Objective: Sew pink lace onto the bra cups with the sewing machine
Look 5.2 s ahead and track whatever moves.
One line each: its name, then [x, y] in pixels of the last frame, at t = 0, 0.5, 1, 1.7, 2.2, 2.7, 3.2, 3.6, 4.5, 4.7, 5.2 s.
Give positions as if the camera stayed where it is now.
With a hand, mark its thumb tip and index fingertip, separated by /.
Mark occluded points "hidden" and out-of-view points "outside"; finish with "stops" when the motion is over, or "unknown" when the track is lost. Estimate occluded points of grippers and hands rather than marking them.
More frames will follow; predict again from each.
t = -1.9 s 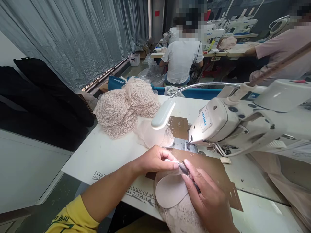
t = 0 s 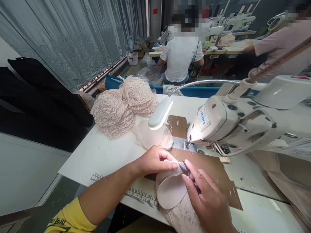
pink bra cup with lace: [173, 193] [173, 193] [173, 193] [174, 195] [174, 195] [174, 195] [174, 194] [174, 194] [175, 195] [176, 197] [176, 199]
dark metal thread snips: [189, 174] [188, 175] [188, 175] [189, 175] [189, 176] [189, 176] [189, 176] [189, 175] [194, 182] [199, 182] [196, 179]
left hand: [179, 168]/[178, 168] [179, 168]/[179, 169] [179, 169]/[179, 169] [178, 168]/[176, 169] [178, 168]/[178, 170] [179, 169]/[179, 170] [180, 168]/[179, 170] [179, 169]/[179, 171] [180, 167]/[177, 169] [181, 172]/[179, 172] [182, 176]/[179, 175]
right hand: [187, 177]/[187, 162] [186, 176]/[186, 162] [186, 176]/[186, 162] [188, 177]/[186, 164] [187, 176]/[186, 163] [188, 177]/[187, 165] [188, 178]/[188, 165] [188, 178]/[187, 164] [184, 182]/[184, 166] [191, 173]/[187, 163] [184, 171]/[183, 178]

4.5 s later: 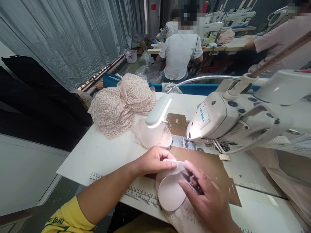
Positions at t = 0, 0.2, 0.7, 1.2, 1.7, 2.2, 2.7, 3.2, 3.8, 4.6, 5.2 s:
pink bra cup with lace: [173, 194] [175, 195] [175, 197] [175, 197] [172, 193] [172, 192] [173, 175] [177, 174] [173, 170] [171, 159] [168, 157]
dark metal thread snips: [193, 180] [198, 179] [195, 177] [199, 175] [198, 175] [216, 171] [242, 169] stops
left hand: [179, 166]/[176, 167] [180, 171]/[178, 170] [181, 175]/[178, 173] [181, 171]/[180, 172] [179, 157]/[176, 160] [173, 163]/[175, 145] [176, 148]/[184, 141] [184, 155]/[187, 153] [186, 158]/[189, 146] [168, 148]/[162, 149] [173, 151]/[171, 151]
right hand: [183, 180]/[183, 164] [190, 171]/[186, 161] [183, 169]/[182, 176] [188, 169]/[184, 171] [190, 167]/[184, 165] [215, 174]/[208, 162] [191, 162]/[185, 163] [191, 161]/[186, 153] [195, 158]/[189, 153] [192, 166]/[185, 166] [201, 163]/[188, 154]

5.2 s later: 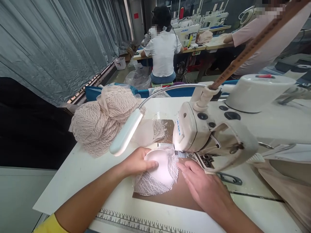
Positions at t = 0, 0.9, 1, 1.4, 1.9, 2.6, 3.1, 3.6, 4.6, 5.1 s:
pink bra cup with lace: [157, 170] [158, 165] [158, 164] [159, 164] [159, 161] [159, 158] [160, 157] [158, 155] [158, 155] [160, 149]
left hand: [160, 165]/[159, 163] [158, 160]/[160, 155] [159, 162]/[160, 157] [159, 162]/[161, 158] [158, 158]/[159, 155] [156, 157]/[156, 156] [157, 166]/[158, 160] [135, 174]/[128, 176] [162, 180]/[166, 179] [168, 169]/[174, 164]
right hand: [191, 172]/[178, 163] [190, 164]/[179, 157] [189, 163]/[180, 157] [190, 168]/[178, 158] [192, 166]/[179, 156] [193, 169]/[177, 158] [194, 169]/[177, 158] [191, 172]/[177, 162] [186, 179]/[173, 176] [188, 173]/[174, 166]

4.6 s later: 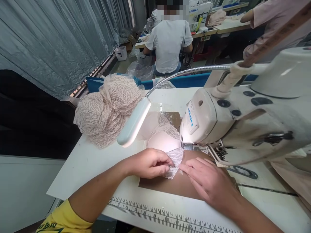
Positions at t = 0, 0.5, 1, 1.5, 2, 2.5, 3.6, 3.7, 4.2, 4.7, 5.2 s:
pink bra cup with lace: [164, 147] [166, 142] [165, 138] [166, 142] [165, 143] [165, 143] [165, 141] [165, 140] [165, 139] [163, 136] [162, 134]
left hand: [169, 172]/[173, 171] [175, 161]/[180, 157] [179, 164]/[184, 151] [177, 165]/[174, 162] [174, 162]/[171, 166] [174, 171]/[178, 171] [177, 163]/[183, 155] [178, 163]/[183, 154] [178, 161]/[183, 152] [178, 159]/[184, 152] [174, 157]/[184, 152]
right hand: [193, 171]/[179, 168] [195, 165]/[181, 158] [197, 163]/[182, 152] [193, 173]/[179, 169] [187, 176]/[178, 172] [179, 188]/[172, 174] [191, 177]/[180, 176] [191, 177]/[181, 176] [194, 173]/[183, 172] [198, 166]/[182, 158] [200, 161]/[186, 150]

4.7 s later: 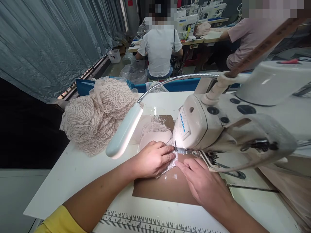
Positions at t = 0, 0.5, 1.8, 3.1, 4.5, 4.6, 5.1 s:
pink bra cup with lace: [157, 140] [156, 138] [155, 145] [153, 147] stops
left hand: [172, 164]/[177, 156] [168, 162]/[177, 156] [167, 166]/[164, 155] [164, 167]/[162, 171] [174, 171]/[177, 161] [174, 170]/[177, 160] [174, 161]/[167, 165]
right hand: [192, 170]/[176, 162] [193, 164]/[180, 154] [188, 166]/[178, 155] [187, 164]/[177, 156] [185, 175]/[182, 182] [186, 175]/[183, 184] [185, 175]/[177, 177]

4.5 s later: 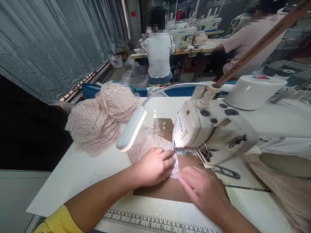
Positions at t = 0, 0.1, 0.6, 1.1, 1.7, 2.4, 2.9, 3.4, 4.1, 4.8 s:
pink bra cup with lace: [153, 149] [153, 149] [153, 147] [153, 146] [153, 146] [152, 145] [152, 144] [151, 142] [148, 137] [157, 166]
left hand: [173, 170]/[176, 161] [173, 170]/[176, 160] [173, 161]/[167, 165] [172, 159]/[170, 164] [178, 167]/[175, 165] [177, 168]/[177, 157] [177, 169]/[177, 157] [173, 162]/[175, 152] [168, 156]/[169, 146] [159, 190]/[165, 198]
right hand: [184, 174]/[180, 181] [184, 174]/[182, 183] [183, 174]/[176, 177] [187, 171]/[176, 169] [184, 172]/[180, 179] [185, 175]/[175, 170] [186, 173]/[176, 165] [186, 171]/[174, 161] [181, 169]/[173, 161] [186, 166]/[177, 161]

